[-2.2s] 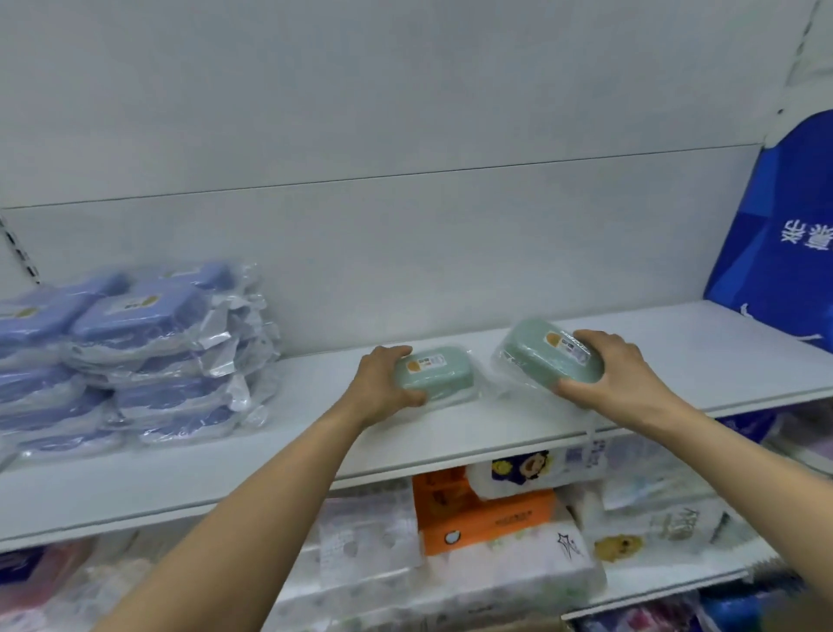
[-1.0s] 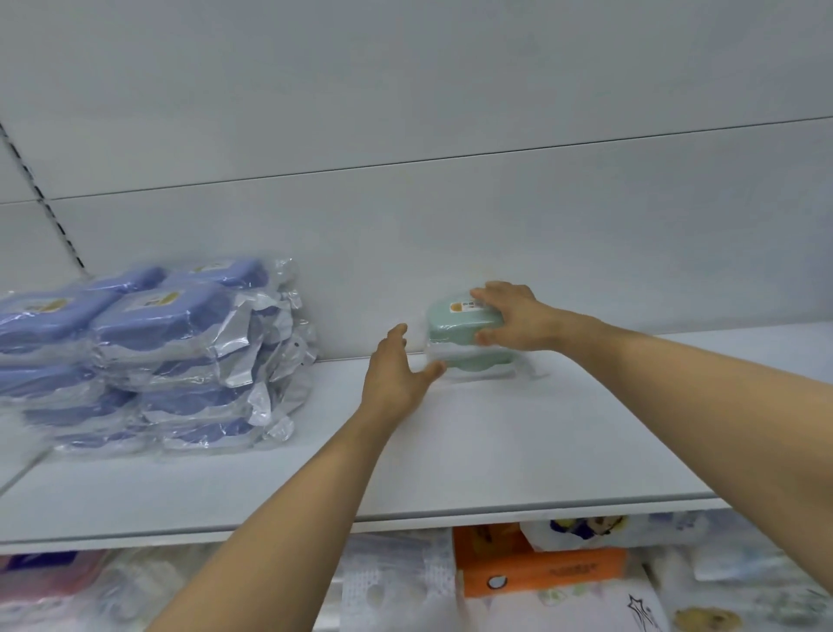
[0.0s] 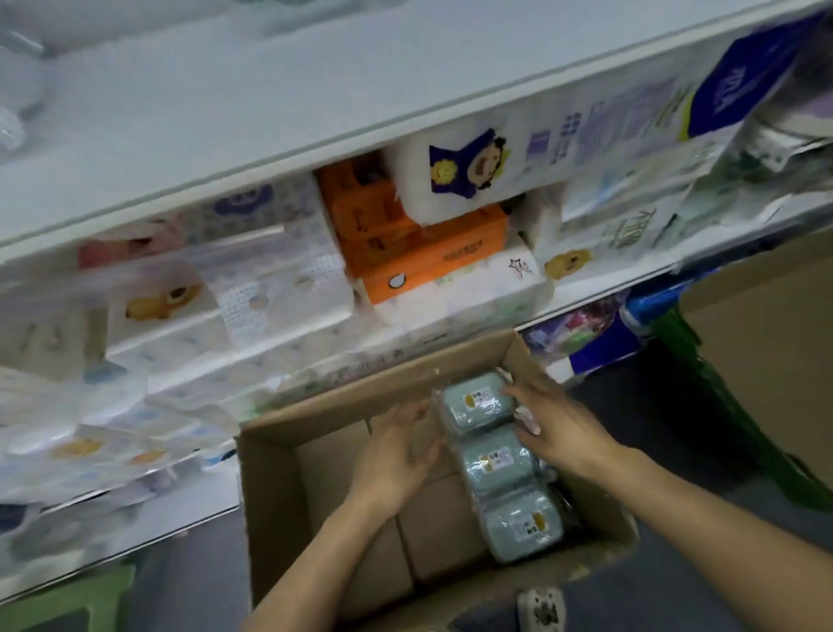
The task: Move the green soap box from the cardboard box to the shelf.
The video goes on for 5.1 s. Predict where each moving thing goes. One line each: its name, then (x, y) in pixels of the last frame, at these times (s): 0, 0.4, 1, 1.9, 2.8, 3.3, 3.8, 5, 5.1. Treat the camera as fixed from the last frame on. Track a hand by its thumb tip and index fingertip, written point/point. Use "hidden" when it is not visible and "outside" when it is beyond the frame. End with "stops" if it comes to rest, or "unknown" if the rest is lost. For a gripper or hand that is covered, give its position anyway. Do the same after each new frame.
green soap box: (476, 403) (484, 401) (480, 404) (8, 58) outside outside outside hidden hidden
green soap box: (496, 461) (497, 452) (507, 471) (476, 196) outside (322, 30) stops
green soap box: hidden hidden hidden (532, 548) hidden hidden hidden (478, 406) (478, 406)
green soap box: hidden hidden hidden (568, 609) hidden hidden hidden (487, 461) (486, 463)
left hand: (443, 444)/(433, 405) (468, 425)/(443, 378) (478, 441)/(439, 385) (149, 270)/outside (129, 57)/outside outside (260, 20)/outside (462, 435)/(443, 391) (468, 434)/(447, 388)
right hand: (515, 426)/(499, 386) (507, 480)/(484, 428) (517, 490)/(483, 437) (495, 266)/(441, 105) (323, 20)/outside outside outside (503, 462)/(480, 429) (501, 464)/(478, 430)

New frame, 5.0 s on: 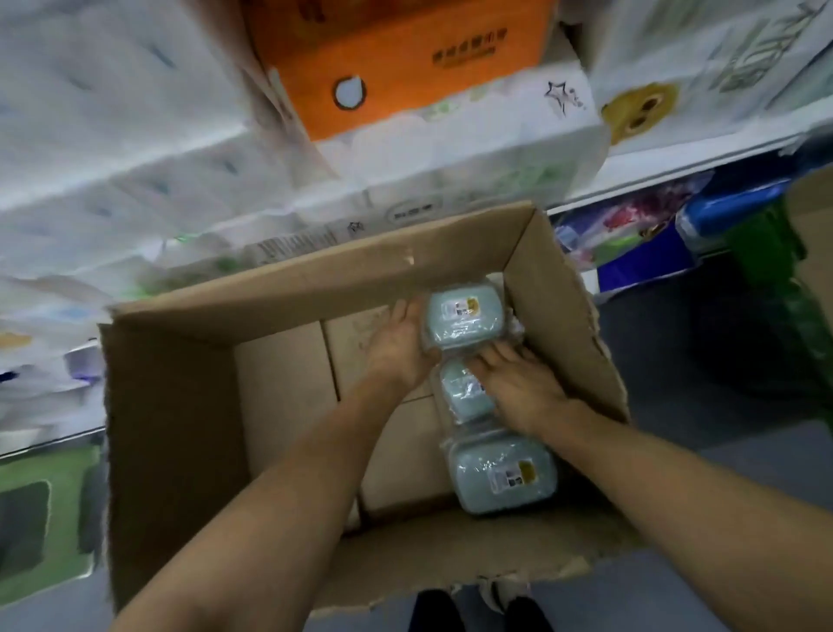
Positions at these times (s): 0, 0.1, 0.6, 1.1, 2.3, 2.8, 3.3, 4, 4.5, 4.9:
green soap box: (465, 315) (466, 316) (423, 324) (186, 294) hidden hidden hidden hidden hidden hidden
green soap box: (469, 388) (467, 390) (472, 380) (462, 312) hidden hidden hidden hidden hidden hidden
green soap box: hidden hidden (491, 431) (491, 431) (491, 431) (491, 431) (491, 431) (491, 431) (491, 431) (491, 406)
left hand: (439, 352)/(422, 291) (449, 351)/(428, 289) (422, 366)/(391, 298) (238, 380)/(130, 233) unknown
right hand: (490, 391)/(465, 347) (487, 393)/(464, 347) (502, 390)/(462, 331) (486, 397)/(438, 177) unknown

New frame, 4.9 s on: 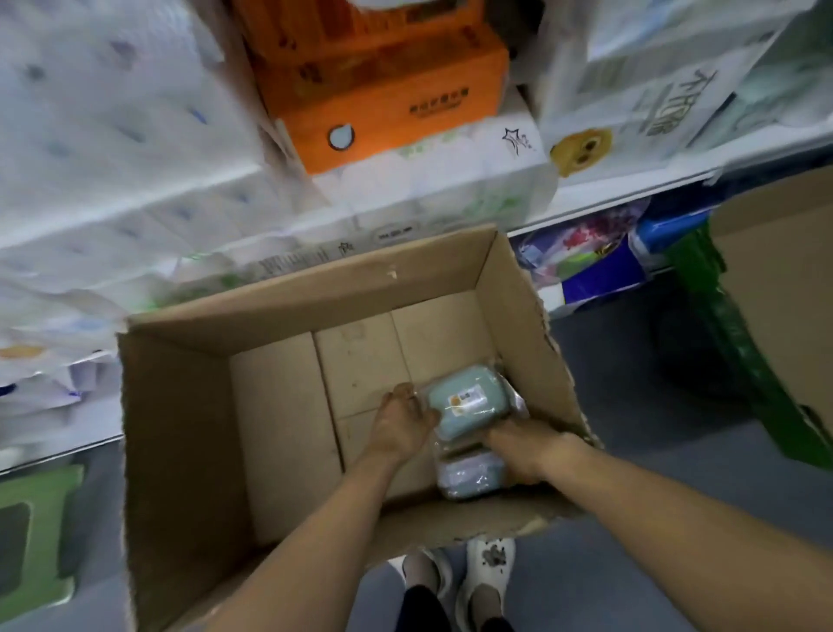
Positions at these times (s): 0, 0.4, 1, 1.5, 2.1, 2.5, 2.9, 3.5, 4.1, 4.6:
green soap box: (466, 403) (471, 402) (344, 364) (329, 360) outside hidden hidden hidden hidden hidden
green soap box: (474, 473) (470, 469) (432, 398) (415, 366) outside hidden hidden hidden hidden hidden
left hand: (443, 413)/(417, 397) (476, 437)/(444, 392) (377, 387)/(315, 365) (354, 398)/(302, 363) outside unknown
right hand: (490, 464)/(481, 440) (486, 463)/(468, 453) (431, 432)/(423, 361) (416, 403)/(426, 324) outside unknown

